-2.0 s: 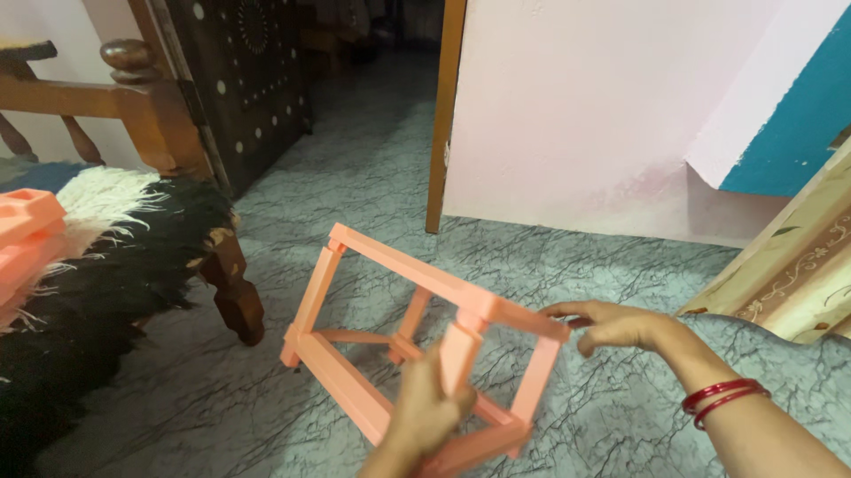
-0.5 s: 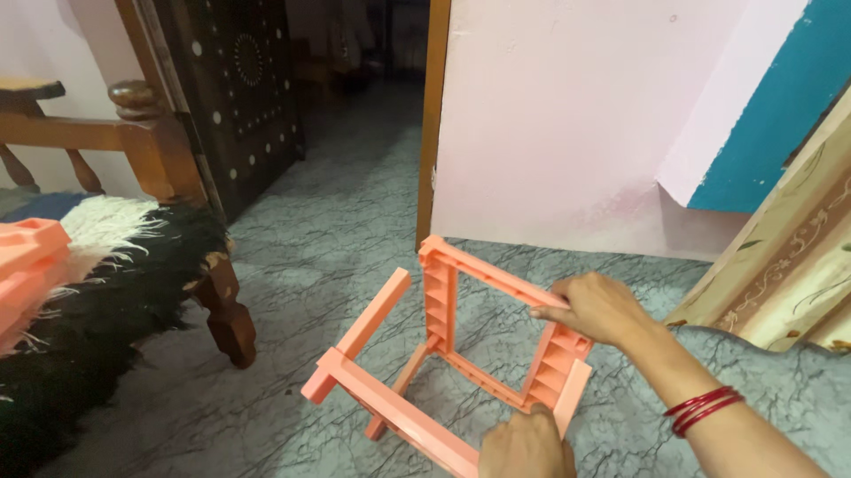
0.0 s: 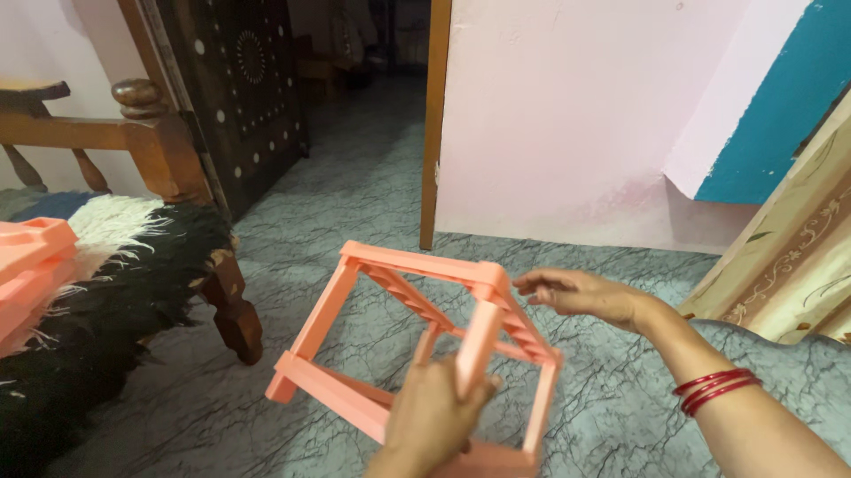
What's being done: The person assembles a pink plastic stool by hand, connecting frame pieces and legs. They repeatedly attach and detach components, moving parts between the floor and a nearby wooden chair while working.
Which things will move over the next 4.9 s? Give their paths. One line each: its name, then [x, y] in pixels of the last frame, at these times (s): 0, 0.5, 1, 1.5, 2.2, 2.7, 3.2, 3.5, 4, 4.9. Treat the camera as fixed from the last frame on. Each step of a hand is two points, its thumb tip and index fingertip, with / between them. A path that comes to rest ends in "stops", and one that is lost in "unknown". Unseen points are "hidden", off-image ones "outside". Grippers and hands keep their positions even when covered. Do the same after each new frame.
pink rectangular plastic frame: [452, 303] [533, 321] [494, 311] [468, 304] [466, 306] [551, 275] [585, 271] [575, 283] [555, 213] outside
pink stool frame with legs: [392, 414] [466, 434] [442, 414] [410, 416] [396, 412] [425, 382] [427, 400] [437, 391] [419, 399] [419, 399]
pink plastic stool leg: [476, 351] [636, 408] [589, 410] [570, 407] [553, 404] [564, 436] [513, 442] [463, 445] hidden hidden
left hand: [495, 379]/[460, 347] [429, 358]/[418, 349] [540, 438]/[536, 416] [517, 457]/[514, 453] [560, 439]/[540, 402] [533, 451]/[530, 416] [508, 452]/[501, 410] [471, 471]/[448, 427] [456, 416]/[433, 375] [75, 259]/[117, 219]
right hand: [544, 294]/[522, 288] [560, 342]/[566, 333] [523, 346]/[543, 330] [502, 344]/[523, 331] [495, 333]/[512, 316] [585, 288]/[585, 282] [611, 288]/[621, 292] [603, 295]/[613, 296] [583, 241]/[591, 231] [102, 349]/[29, 185]

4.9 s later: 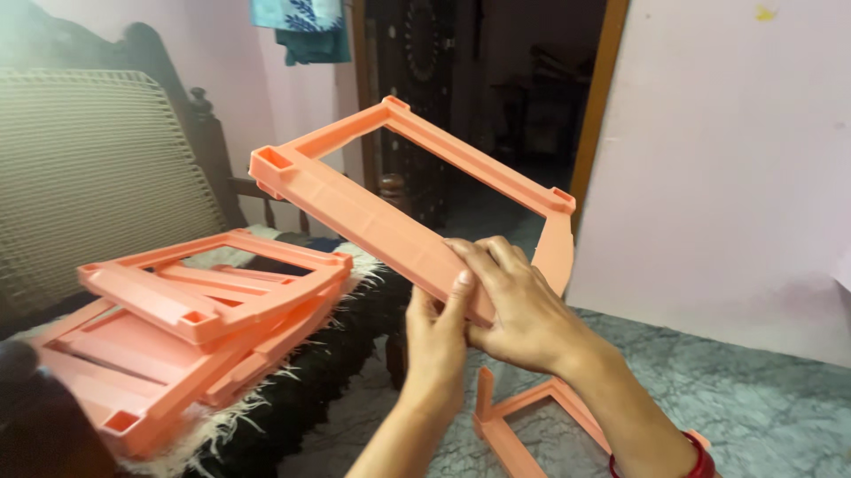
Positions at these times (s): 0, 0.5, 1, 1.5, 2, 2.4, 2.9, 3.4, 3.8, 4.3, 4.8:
pink rectangular plastic frame: [419, 212] [254, 215] [181, 241] [186, 256] [334, 245] stops
pink stool frame with legs: [552, 438] [552, 438] [552, 438] [552, 438] [552, 438] [552, 438] [552, 438] [552, 438] [573, 440] [561, 410] [583, 424]
pink plastic stool leg: hidden hidden hidden outside outside outside outside outside [598, 458] [614, 431] [635, 458]
left hand: [463, 275]/[462, 259] [253, 245]/[266, 265] [161, 245]/[174, 253] [182, 267]/[166, 278] [256, 235]/[195, 195] [463, 336]/[446, 280] [559, 452]/[539, 384] [561, 465]/[538, 404] [559, 470]/[534, 403] [565, 471]/[559, 412] outside/[590, 446]
right hand: [462, 325]/[451, 238] [411, 334]/[414, 252] [444, 321]/[450, 260] [453, 320]/[457, 270] [459, 326]/[461, 275] [497, 352]/[492, 308] [599, 444]/[583, 408] outside [619, 444]/[605, 428] [653, 427]/[647, 416] [644, 473]/[639, 450]

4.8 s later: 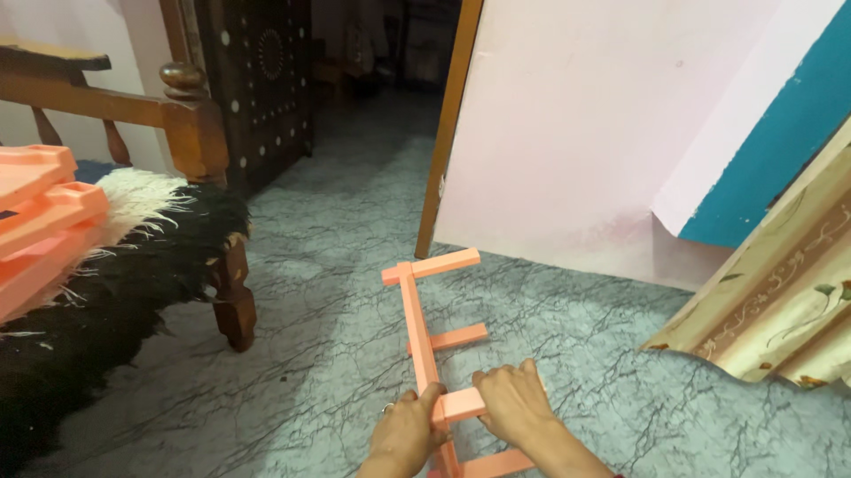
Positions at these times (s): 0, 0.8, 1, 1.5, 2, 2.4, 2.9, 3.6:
pink stool frame with legs: [432, 372] [404, 379] [405, 380] [403, 405] [368, 419] stops
pink plastic stool leg: [479, 401] [533, 374] [508, 355] [451, 338] [413, 296] [243, 270] hidden hidden
left hand: [445, 439]/[438, 392] [408, 464]/[399, 414] [427, 471]/[411, 420] [431, 467]/[416, 429] [401, 366]/[405, 359] [241, 277]/[252, 248] unknown
right hand: [487, 412]/[484, 390] [545, 382]/[543, 374] [516, 365]/[517, 357] [469, 375]/[467, 337] [426, 330]/[433, 292] [278, 326]/[293, 269] outside unknown

